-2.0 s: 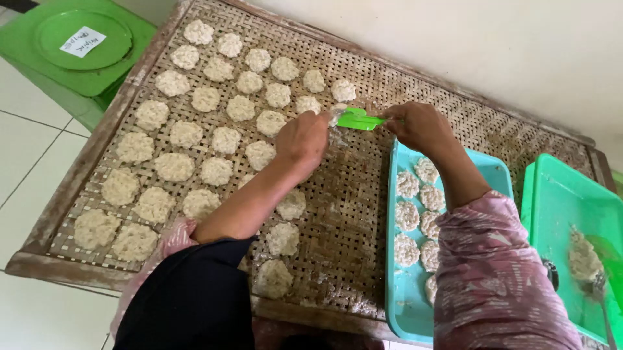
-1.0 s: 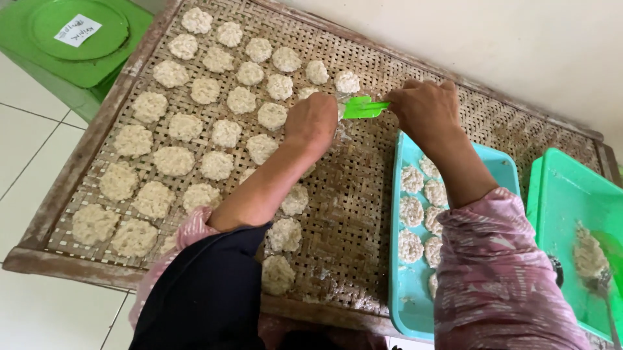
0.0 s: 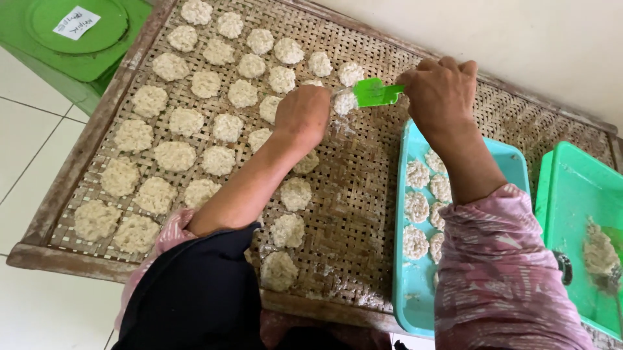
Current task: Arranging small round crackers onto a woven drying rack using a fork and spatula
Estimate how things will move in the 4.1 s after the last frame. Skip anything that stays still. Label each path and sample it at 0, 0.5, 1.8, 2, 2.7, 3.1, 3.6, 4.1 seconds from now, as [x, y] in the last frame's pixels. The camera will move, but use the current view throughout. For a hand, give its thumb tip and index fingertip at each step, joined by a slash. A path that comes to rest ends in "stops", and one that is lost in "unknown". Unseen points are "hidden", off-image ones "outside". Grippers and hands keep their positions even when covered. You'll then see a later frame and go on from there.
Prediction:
green plastic spatula: [385, 91] [384, 93] [376, 96] [381, 91] [383, 95] [378, 91] [387, 101] [380, 107]
metal fork: hidden [330, 100] [326, 96] [325, 96] [325, 89] [324, 95] stops
left hand: [317, 108]/[322, 107] [312, 112]/[311, 123] [307, 109]/[310, 125] [305, 114]/[307, 126] [308, 101]/[310, 107] [304, 111]/[308, 122] stops
right hand: [420, 90]/[403, 80] [415, 95]/[407, 92] [405, 102]/[400, 96] [410, 95]/[402, 90] [408, 92]/[403, 92] [403, 81]/[398, 86] [422, 100]/[409, 99] [412, 108]/[400, 104]

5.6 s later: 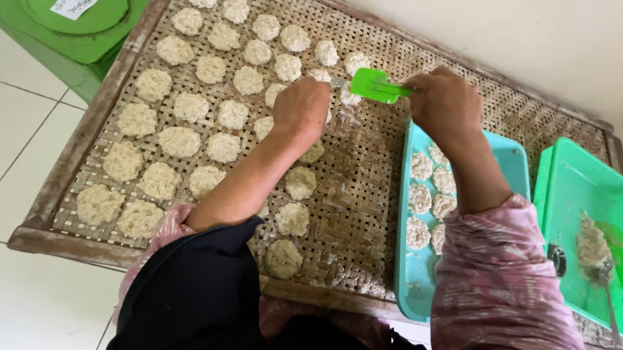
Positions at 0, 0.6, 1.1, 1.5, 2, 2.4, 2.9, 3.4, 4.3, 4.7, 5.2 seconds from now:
green plastic spatula: [386, 88] [387, 89] [389, 87] [392, 89] [395, 88] [396, 87] [388, 82] [414, 80] [445, 299] [444, 273] [439, 293]
metal fork: [334, 84] [344, 88] [341, 90] [339, 90] [335, 85] [333, 85] [330, 85] [335, 85] [370, 216] [368, 226] [365, 225]
left hand: [310, 102]/[315, 101] [335, 92]/[333, 114] [316, 105]/[318, 111] [307, 111]/[313, 111] [324, 93]/[322, 112] [307, 102]/[315, 100] [306, 101]/[313, 98] [304, 102]/[313, 103] [349, 239]/[365, 212] [348, 254]/[362, 227] [345, 254]/[359, 225]
right hand: [415, 87]/[407, 87] [415, 89]/[406, 88] [419, 94]/[409, 90] [415, 88]/[412, 89] [428, 93]/[418, 90] [432, 91]/[420, 88] [413, 81]/[408, 81] [451, 90]/[441, 81] [482, 337]/[471, 313] [481, 304]/[467, 279] [477, 331]/[461, 302]

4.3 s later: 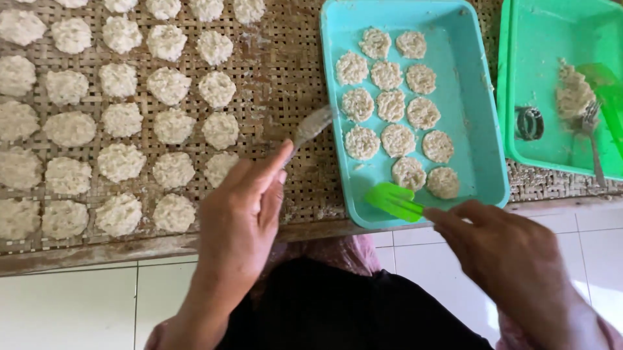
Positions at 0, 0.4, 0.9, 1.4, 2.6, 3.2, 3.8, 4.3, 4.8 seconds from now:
green plastic spatula: [409, 206] [400, 181] [400, 202] [412, 186] [400, 133] [406, 141] [424, 135] [419, 152] [452, 149]
metal fork: [296, 144] [297, 157] [296, 156] [294, 160] [291, 161] [295, 162] [302, 164] stops
left hand: [280, 177]/[286, 143] [284, 194]/[289, 160] [282, 194]/[287, 159] [281, 196]/[286, 162] [279, 197]/[283, 165] [282, 198]/[287, 166] [287, 202]/[294, 166] stops
right hand: [448, 233]/[435, 213] [443, 203]/[425, 182] [443, 229]/[422, 206] [453, 206]/[446, 193] [443, 136]/[426, 139] [463, 155]/[435, 144] [469, 141]/[454, 134] [462, 169]/[446, 156] [499, 175]/[485, 141]

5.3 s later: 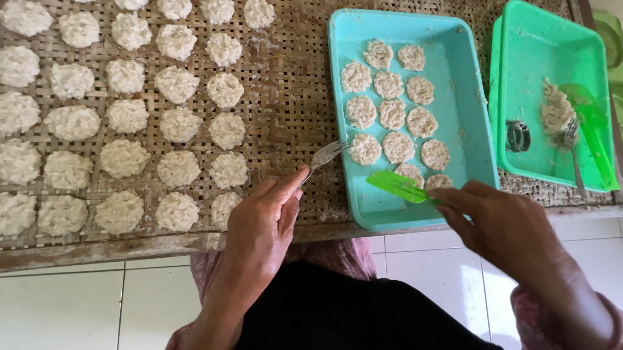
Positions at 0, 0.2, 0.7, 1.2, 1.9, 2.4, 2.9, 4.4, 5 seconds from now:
green plastic spatula: [413, 192] [405, 190] [403, 179] [395, 166] [420, 103] [311, 47] [299, 44] [313, 13] outside
metal fork: [312, 167] [314, 168] [310, 167] [310, 166] [232, 127] [183, 81] [249, 65] [254, 31] [255, 30]
small round white cracker: [364, 149] [364, 149] [364, 149] [367, 145] [356, 79] [255, 41] [253, 47] [260, 41] [261, 44]
left hand: [296, 202]/[304, 171] [298, 201]/[305, 171] [295, 200]/[302, 170] [293, 203]/[304, 170] [214, 176]/[218, 133] [163, 112]/[176, 81] [238, 76]/[249, 76] [245, 53]/[238, 64] [240, 50]/[242, 59]
right hand: [448, 213]/[437, 196] [433, 215]/[422, 194] [438, 202]/[422, 184] [422, 184]/[406, 169] [455, 137]/[441, 107] [342, 58]/[327, 45] [327, 35]/[328, 45] outside outside

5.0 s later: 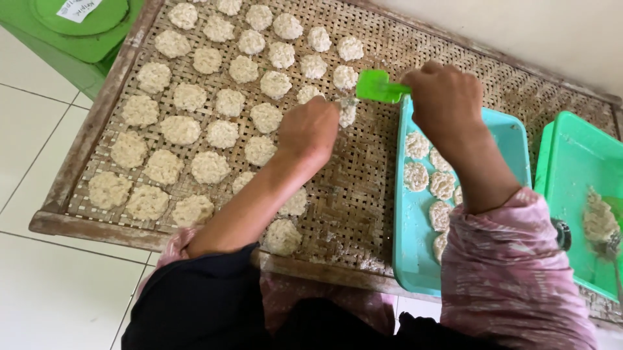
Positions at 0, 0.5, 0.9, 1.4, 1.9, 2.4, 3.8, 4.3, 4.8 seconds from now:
green plastic spatula: [390, 88] [384, 102] [386, 105] [381, 106] [372, 99] [384, 115] [384, 96] [394, 110] [389, 116]
metal fork: [342, 103] [328, 130] [324, 124] [323, 122] [348, 203] [362, 217] [377, 240] stops
left hand: [327, 115]/[324, 121] [307, 141]/[309, 152] [319, 127]/[314, 155] [307, 136]/[307, 139] [335, 232]/[340, 206] [341, 242]/[350, 218] [354, 265]/[366, 243] stops
right hand: [424, 85]/[407, 82] [413, 108]/[403, 102] [426, 100]/[409, 99] [418, 105]/[408, 106] [399, 98]/[395, 89] [411, 101]/[407, 107] [415, 83]/[405, 87] [420, 97]/[415, 103] [419, 99]/[416, 102]

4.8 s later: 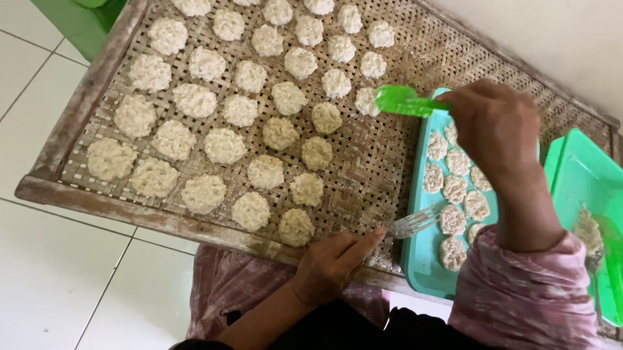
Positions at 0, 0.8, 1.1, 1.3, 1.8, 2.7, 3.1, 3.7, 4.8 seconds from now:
green plastic spatula: [415, 103] [419, 99] [424, 100] [422, 102] [417, 110] [395, 89] [492, 138] [455, 245] [460, 230]
metal fork: [390, 230] [391, 230] [393, 230] [394, 231] [393, 231] [393, 234] [382, 225] [370, 220] [372, 225]
left hand: [366, 252]/[380, 231] [367, 250]/[382, 230] [369, 253]/[382, 232] [368, 251]/[382, 231] [367, 252]/[383, 232] [370, 254]/[384, 235] [357, 250]/[373, 230] [355, 242]/[363, 224] [357, 245]/[367, 228]
right hand: [450, 89]/[445, 92] [452, 97]/[442, 96] [459, 101]/[448, 98] [457, 110]/[447, 101] [458, 90]/[448, 101] [420, 85]/[420, 84] [533, 152]/[522, 140] [487, 271]/[471, 257] [489, 254]/[479, 240]

